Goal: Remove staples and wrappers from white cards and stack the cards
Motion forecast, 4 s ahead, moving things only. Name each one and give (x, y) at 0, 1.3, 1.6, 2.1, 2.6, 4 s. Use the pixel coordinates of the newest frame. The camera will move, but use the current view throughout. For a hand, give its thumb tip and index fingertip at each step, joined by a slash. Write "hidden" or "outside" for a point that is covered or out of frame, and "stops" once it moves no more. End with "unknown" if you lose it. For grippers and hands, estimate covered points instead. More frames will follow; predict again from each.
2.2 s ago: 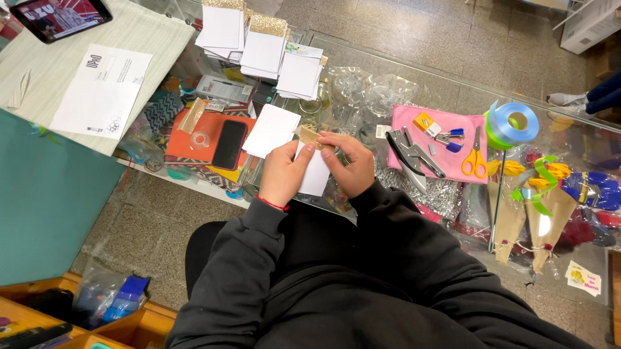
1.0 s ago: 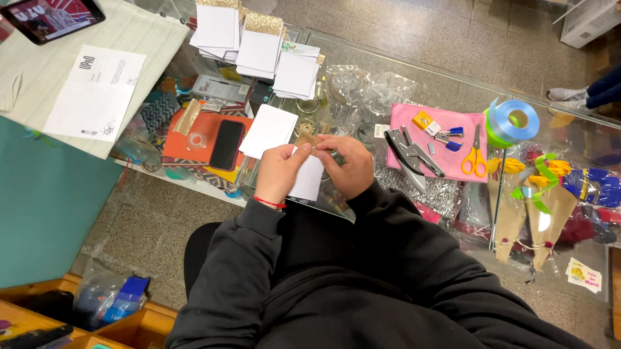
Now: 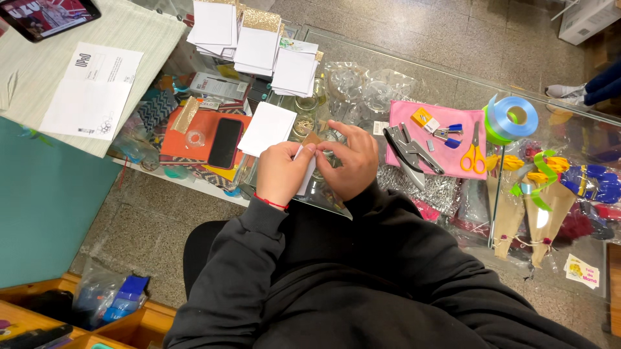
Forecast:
left hand: (312, 146)/(310, 157) (314, 154)/(303, 166) stops
right hand: (317, 148)/(321, 150) (322, 151)/(326, 156) stops

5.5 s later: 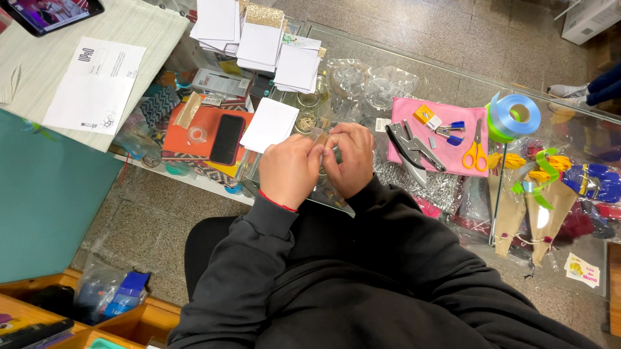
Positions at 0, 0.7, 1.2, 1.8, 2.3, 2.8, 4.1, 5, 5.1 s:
gold glitter wrapper: (320, 139) (320, 139) (277, 96) (275, 100) (180, 106) (186, 109) stops
left hand: (321, 149)/(309, 160) (320, 149)/(307, 161) (267, 101)/(261, 96) (266, 106)/(261, 111) (176, 118)/(170, 121) (230, 130)/(224, 135) (291, 147)/(262, 118) (308, 98)/(302, 74) (298, 93)/(297, 86)
right hand: (326, 148)/(332, 152) (326, 148)/(332, 153) (324, 158)/(329, 159) (277, 172)/(276, 149) (278, 176)/(274, 150) (336, 163)/(339, 132) (331, 205)/(348, 155) (317, 179)/(324, 147) (318, 179)/(325, 146)

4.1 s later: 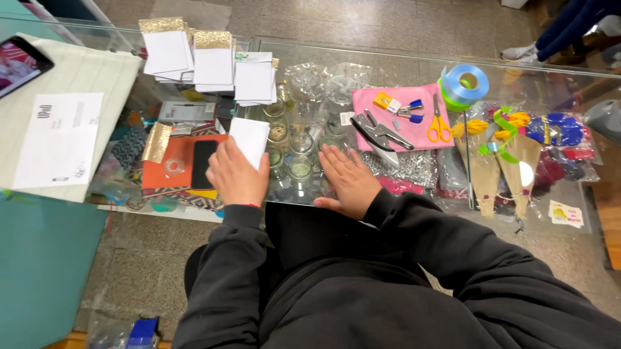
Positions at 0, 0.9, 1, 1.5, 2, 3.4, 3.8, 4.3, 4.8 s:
white card bundle: (253, 81) (253, 81) (253, 81) (254, 79) (236, 74) (285, 158) (275, 201) (284, 189) (287, 180)
left hand: (265, 160)/(229, 138) (271, 110)/(261, 89) (261, 107)/(259, 101) (250, 98)/(254, 96) (208, 81)/(213, 77) (265, 166)/(265, 167) (275, 190)/(279, 191) (278, 185)/(284, 184) (278, 188)/(284, 185)
right hand: (314, 206)/(320, 155) (295, 184)/(296, 152) (296, 184)/(296, 152) (299, 182)/(294, 152) (298, 179)/(294, 149) (294, 169)/(294, 141) (277, 190)/(265, 172) (283, 177)/(293, 177) (280, 162)/(289, 162)

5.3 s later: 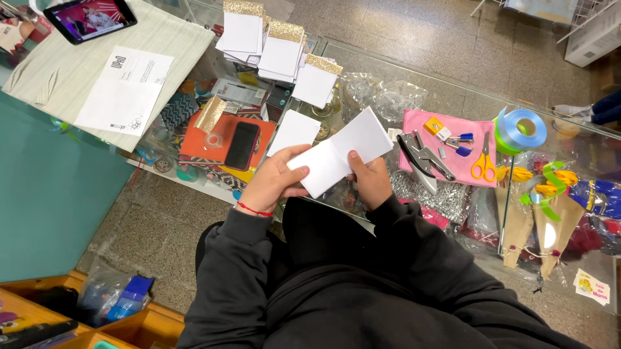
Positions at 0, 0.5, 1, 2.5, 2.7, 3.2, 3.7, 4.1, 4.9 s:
white card bundle: (338, 153) (331, 152) (334, 175) (338, 157) (339, 159) (336, 169) (323, 192) (330, 178) (324, 182)
left hand: (310, 167)/(309, 146) (312, 157)/(311, 144) (313, 179)/(312, 174) (311, 162)/(313, 171) (314, 161)/(310, 175) (313, 175)/(310, 173) (321, 177)/(319, 182) (324, 177)/(322, 181) (312, 176)/(307, 144)
right hand: (351, 150)/(347, 163) (325, 179)/(321, 155) (337, 167)/(339, 179) (331, 186)/(331, 171) (333, 193)/(334, 183) (340, 170)/(342, 166) (330, 178)/(327, 163) (340, 169)/(338, 171) (345, 166)/(334, 153)

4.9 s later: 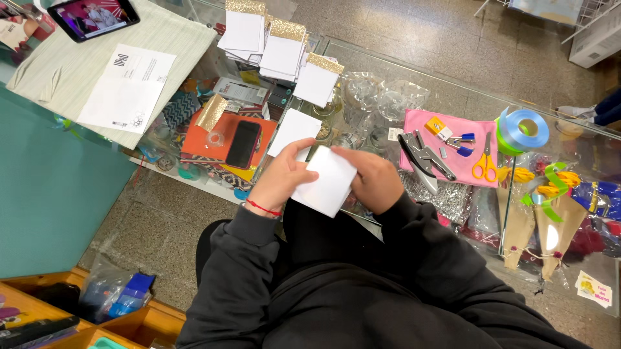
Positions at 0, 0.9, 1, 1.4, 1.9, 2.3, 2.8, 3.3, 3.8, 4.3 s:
white card bundle: (325, 181) (357, 160) (356, 160) (340, 182) (341, 187) (341, 189) (341, 181) (319, 153) (306, 162) (294, 134)
white and green printed wrapper: hidden hidden hidden (346, 147) (345, 153) (344, 155) (348, 153) (327, 141) (307, 138) (231, 118)
left hand: (313, 175)/(309, 143) (364, 180)/(357, 149) (363, 181)/(359, 148) (347, 164)/(352, 160) (343, 162)/(347, 165) (343, 163)/(344, 170) (341, 164)/(343, 166) (317, 152)/(319, 149) (292, 145)/(298, 149) (219, 122)/(216, 119)
right hand: (346, 166)/(335, 153) (364, 154)/(369, 129) (365, 151)/(371, 128) (353, 161)/(353, 150) (352, 162)/(352, 155) (353, 162)/(353, 158) (355, 161)/(356, 163) (354, 164)/(357, 164) (327, 166)/(322, 168) (310, 159)/(305, 137)

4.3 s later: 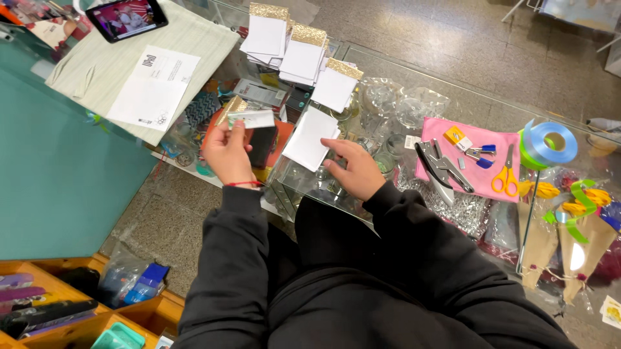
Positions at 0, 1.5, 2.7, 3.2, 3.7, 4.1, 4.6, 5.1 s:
white card bundle: (310, 138) (317, 127) (289, 125) (283, 122) (275, 132) stops
white and green printed wrapper: (250, 119) (231, 111) (231, 111) (231, 111) (227, 108) (220, 104) stops
stack of loose white cards: (311, 141) (317, 125) (288, 126) (283, 124) (275, 134) stops
left hand: (238, 122)/(236, 120) (322, 148)/(297, 105) (302, 130)/(284, 109) (297, 143)/(262, 101) (275, 123)/(249, 103) (217, 119)/(204, 116) (340, 113)/(336, 88) (352, 107)/(345, 90)
right hand: (325, 163)/(322, 141) (348, 161)/(342, 155) (336, 159)/(335, 157) (336, 158)/(333, 157) (365, 140)/(351, 135) (358, 141)/(350, 138) stops

